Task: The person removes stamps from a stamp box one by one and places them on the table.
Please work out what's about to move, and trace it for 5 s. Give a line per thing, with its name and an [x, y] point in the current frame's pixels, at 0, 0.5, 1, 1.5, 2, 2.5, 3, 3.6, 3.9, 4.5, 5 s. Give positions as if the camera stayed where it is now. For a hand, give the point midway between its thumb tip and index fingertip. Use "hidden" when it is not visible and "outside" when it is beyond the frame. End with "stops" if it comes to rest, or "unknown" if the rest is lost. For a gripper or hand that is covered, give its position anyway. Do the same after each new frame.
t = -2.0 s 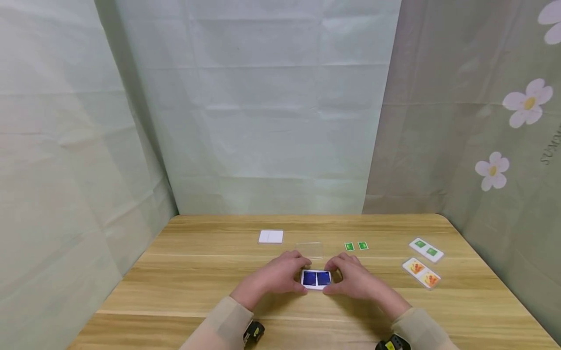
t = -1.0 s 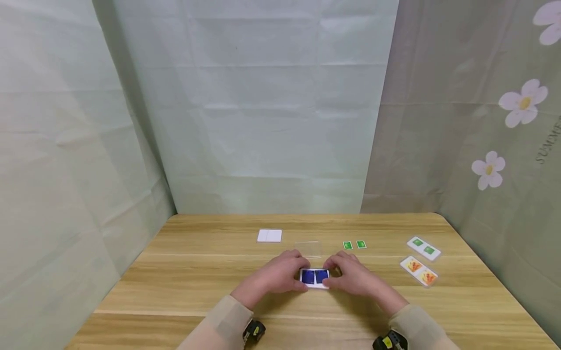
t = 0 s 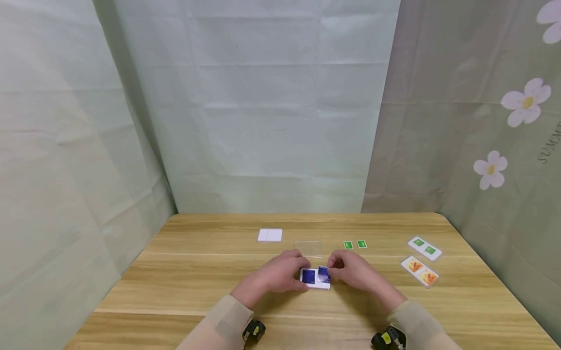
dark blue stamp: [324, 274] [328, 266] [341, 260] [348, 260] stops
right hand: [319, 272] [324, 265] [335, 257] [342, 255] [345, 254] [344, 256] [345, 256] [344, 257] [344, 258] [344, 256] [331, 257]

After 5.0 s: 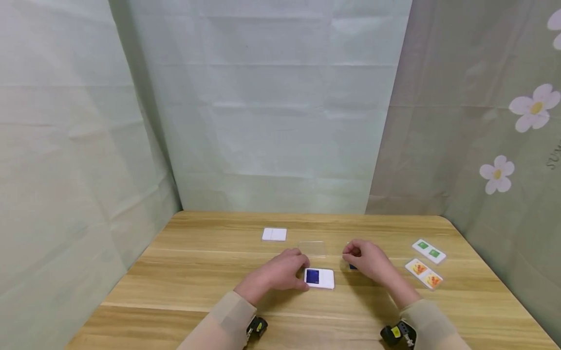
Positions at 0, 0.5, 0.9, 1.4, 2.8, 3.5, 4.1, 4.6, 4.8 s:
dark blue stamp: [313, 276] [313, 276] [313, 276] [314, 277] [314, 275] [315, 273] [319, 265] [329, 260] [335, 258]
right hand: [335, 257] [317, 264] [311, 269] [307, 272] [308, 273] [311, 269] [315, 262] [326, 256] [331, 255]

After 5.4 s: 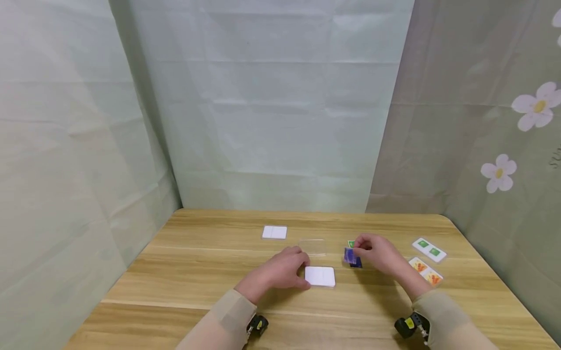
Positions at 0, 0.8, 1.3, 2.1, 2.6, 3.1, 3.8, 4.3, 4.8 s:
dark blue stamp: [350, 256] [363, 255] [370, 256] stops
right hand: [345, 252] [357, 250] [364, 252] [365, 254] [365, 255] [365, 255] [353, 255] [339, 258] [328, 266]

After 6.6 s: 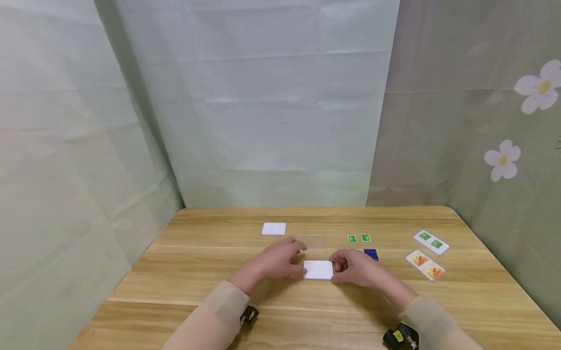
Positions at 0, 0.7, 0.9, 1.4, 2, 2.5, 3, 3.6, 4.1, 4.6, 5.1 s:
clear plastic lid: [311, 242] [311, 242] [311, 242] [311, 242] [311, 242] [311, 242] [310, 240] [316, 252] [318, 263] stops
left hand: [296, 261] [294, 243] [296, 243] [298, 244] [298, 243] [297, 242] [297, 240] [301, 251] [302, 261] [302, 266] [303, 269]

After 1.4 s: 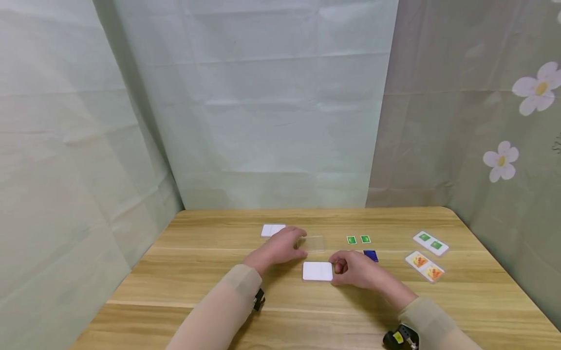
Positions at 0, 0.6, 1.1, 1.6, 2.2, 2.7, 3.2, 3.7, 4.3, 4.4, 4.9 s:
clear plastic lid: [311, 243] [311, 243] [311, 243] [310, 242] [316, 253] [318, 264] [318, 268] stops
left hand: [297, 245] [297, 245] [297, 244] [297, 242] [301, 253] [302, 262] [302, 268] [302, 271] stops

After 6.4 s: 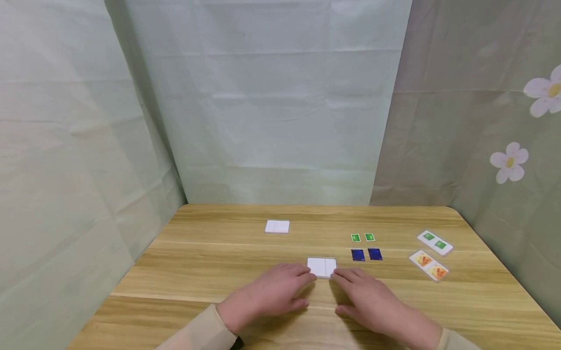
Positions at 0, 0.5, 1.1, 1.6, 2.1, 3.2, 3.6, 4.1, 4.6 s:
white stamp box base: [322, 267] [321, 262] [317, 249] [316, 238] [315, 230] stops
clear plastic lid: [322, 266] [321, 261] [317, 248] [316, 237] [315, 229] stops
left hand: [303, 293] [302, 288] [303, 271] [302, 257] [302, 247] [313, 249] [330, 257] [352, 264] [370, 270]
right hand: [324, 294] [322, 287] [316, 267] [313, 255] [311, 247] [328, 249] [350, 256] [381, 264] [404, 267]

